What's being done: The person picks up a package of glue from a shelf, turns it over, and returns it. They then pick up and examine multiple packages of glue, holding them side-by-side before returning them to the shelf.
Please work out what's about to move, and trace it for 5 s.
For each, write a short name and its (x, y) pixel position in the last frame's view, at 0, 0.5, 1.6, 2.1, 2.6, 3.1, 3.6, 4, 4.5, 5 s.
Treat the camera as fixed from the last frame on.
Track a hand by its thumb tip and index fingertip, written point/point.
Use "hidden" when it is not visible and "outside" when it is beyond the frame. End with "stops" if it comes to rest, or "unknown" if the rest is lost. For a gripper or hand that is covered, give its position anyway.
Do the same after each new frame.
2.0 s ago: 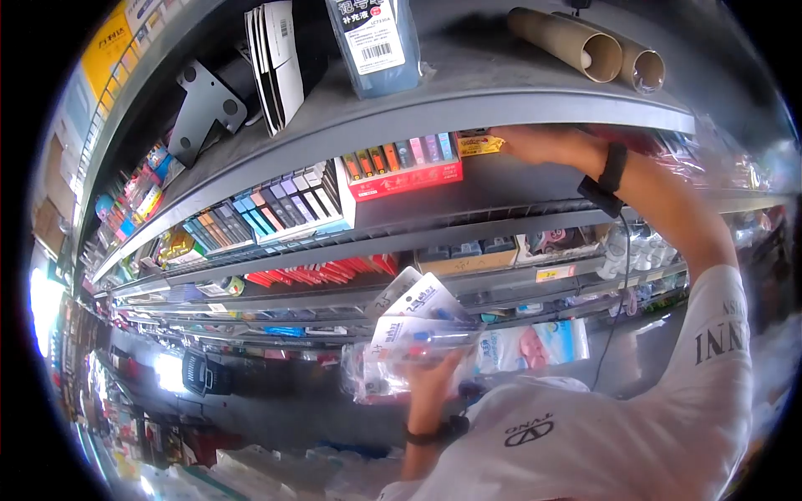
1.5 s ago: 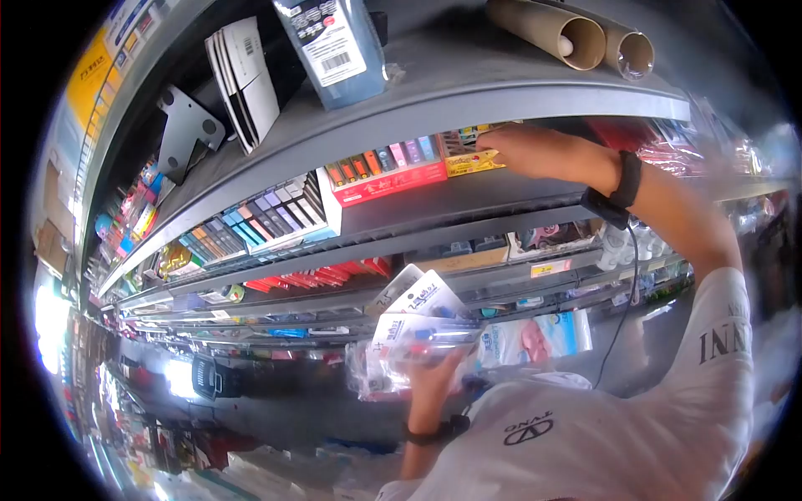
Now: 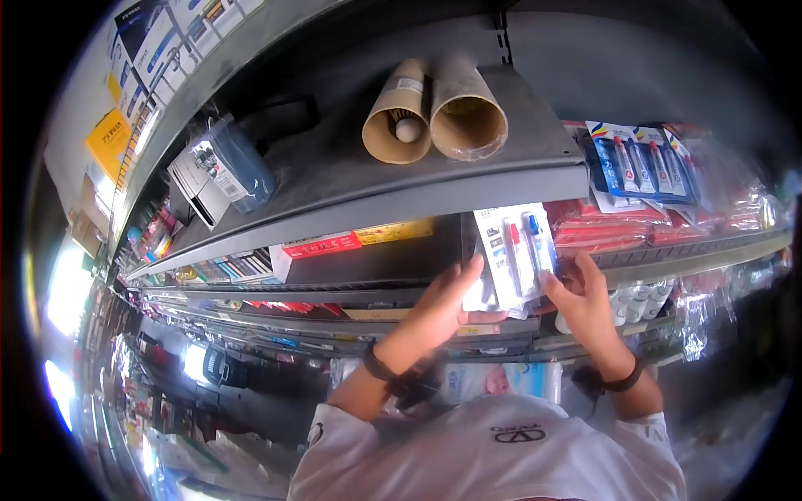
white two-tube glue pack: (516, 254) (518, 250) (524, 244) (472, 213) (439, 206) hidden hidden hidden (456, 207) (456, 207)
white two-tube glue pack: hidden (475, 256) (414, 297) (378, 345) (366, 345) (371, 351) (386, 340) (395, 326) (467, 300) (500, 283)
left hand: (480, 263)/(499, 260) (478, 255)/(488, 244) (406, 329)/(405, 295) (376, 379)/(380, 339) (367, 378)/(363, 339) (370, 383)/(365, 346) (381, 373)/(376, 332) (395, 363)/(388, 322) (447, 320)/(454, 297) (434, 307)/(450, 293)
right hand: (544, 275)/(550, 260) (549, 259)/(545, 247) (552, 269)/(551, 248) (488, 204)/(480, 201) (452, 176)/(442, 171) (451, 175)/(450, 161) (432, 234)/(422, 222) (447, 264)/(452, 272) (497, 345)/(514, 351) (521, 328)/(530, 325)

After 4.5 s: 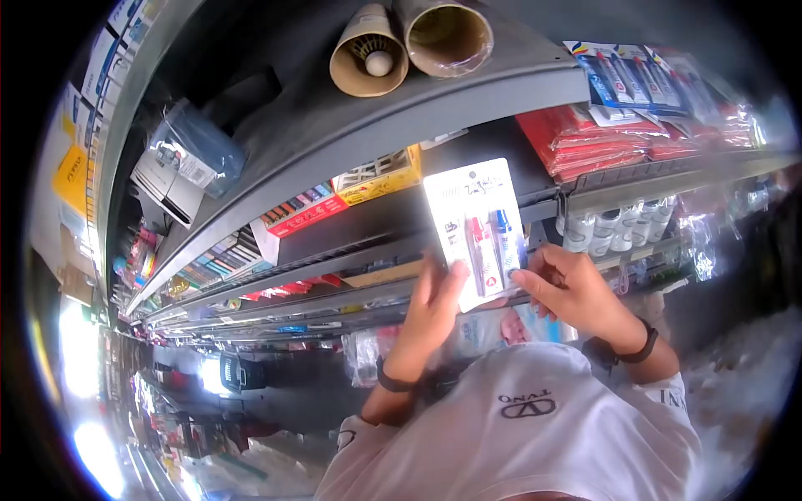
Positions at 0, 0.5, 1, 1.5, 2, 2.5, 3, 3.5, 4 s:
white two-tube glue pack: (477, 233) (510, 208) (526, 189) (457, 147) (438, 151) (426, 151) (421, 149) (424, 146) hidden
white two-tube glue pack: hidden (433, 223) (431, 239) (412, 265) (398, 278) (395, 280) (402, 280) (455, 230) (481, 213)
left hand: (458, 261)/(460, 236) (442, 249)/(455, 231) (421, 261)/(437, 251) (388, 294)/(404, 283) (370, 309)/(382, 302) (368, 312)/(381, 304) (381, 310)/(395, 304) (456, 279)/(446, 249) (470, 263)/(463, 235)
right hand: (519, 278)/(537, 284) (540, 256)/(548, 253) (566, 221)/(566, 229) (483, 138)/(483, 138) (450, 145)/(457, 133) (453, 180)/(445, 168) (440, 154)/(433, 144) (491, 277)/(499, 243) (530, 246)/(528, 222)

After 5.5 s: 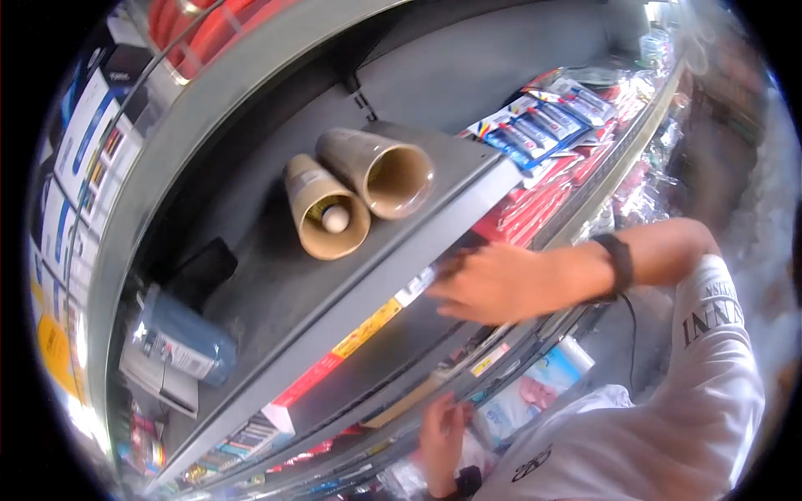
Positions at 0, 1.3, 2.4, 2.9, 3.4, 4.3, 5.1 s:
blue two-tube glue pack: hidden (553, 129) (491, 348) (486, 350) (484, 358) (506, 321) (513, 348)
blue two-tube glue pack: hidden (576, 102) (542, 117) (538, 118) (541, 107) (550, 341) (582, 287)
left hand: (461, 410)/(450, 395) (558, 253)/(553, 248) (525, 370)/(515, 368) (522, 374)/(511, 369) (520, 385)/(507, 379) (565, 366)/(535, 350) (547, 371)/(521, 360)
right hand: (452, 308)/(455, 293) (588, 164)/(576, 136) (556, 139)/(571, 107) (548, 143)/(558, 95) (568, 129)/(571, 83) (579, 350)/(565, 302) (607, 306)/(605, 292)

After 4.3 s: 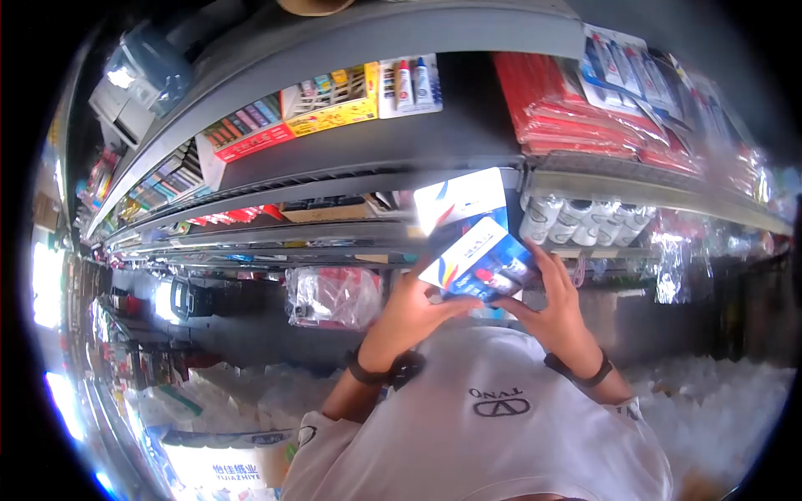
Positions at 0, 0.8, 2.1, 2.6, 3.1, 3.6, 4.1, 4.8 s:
blue two-tube glue pack: (461, 207) (446, 238) (336, 264) (351, 259) (390, 252) (415, 254) (471, 236) (427, 202)
blue two-tube glue pack: (482, 266) (560, 248) (542, 261) (593, 247) (595, 247) (609, 236) (562, 235) (456, 264)
left hand: (475, 302)/(464, 260) (456, 290)/(443, 256) (301, 270)/(390, 238) (347, 263)/(405, 238) (343, 253)/(447, 244) (411, 250)/(445, 229) (479, 282)/(472, 236) (423, 251)/(427, 230)
right hand: (503, 301)/(531, 243) (564, 291)/(576, 277) (607, 292)/(539, 245) (638, 256)/(560, 248) (637, 260)/(574, 243) (640, 248)/(585, 233) (553, 306)/(569, 220) (649, 235)/(590, 215)

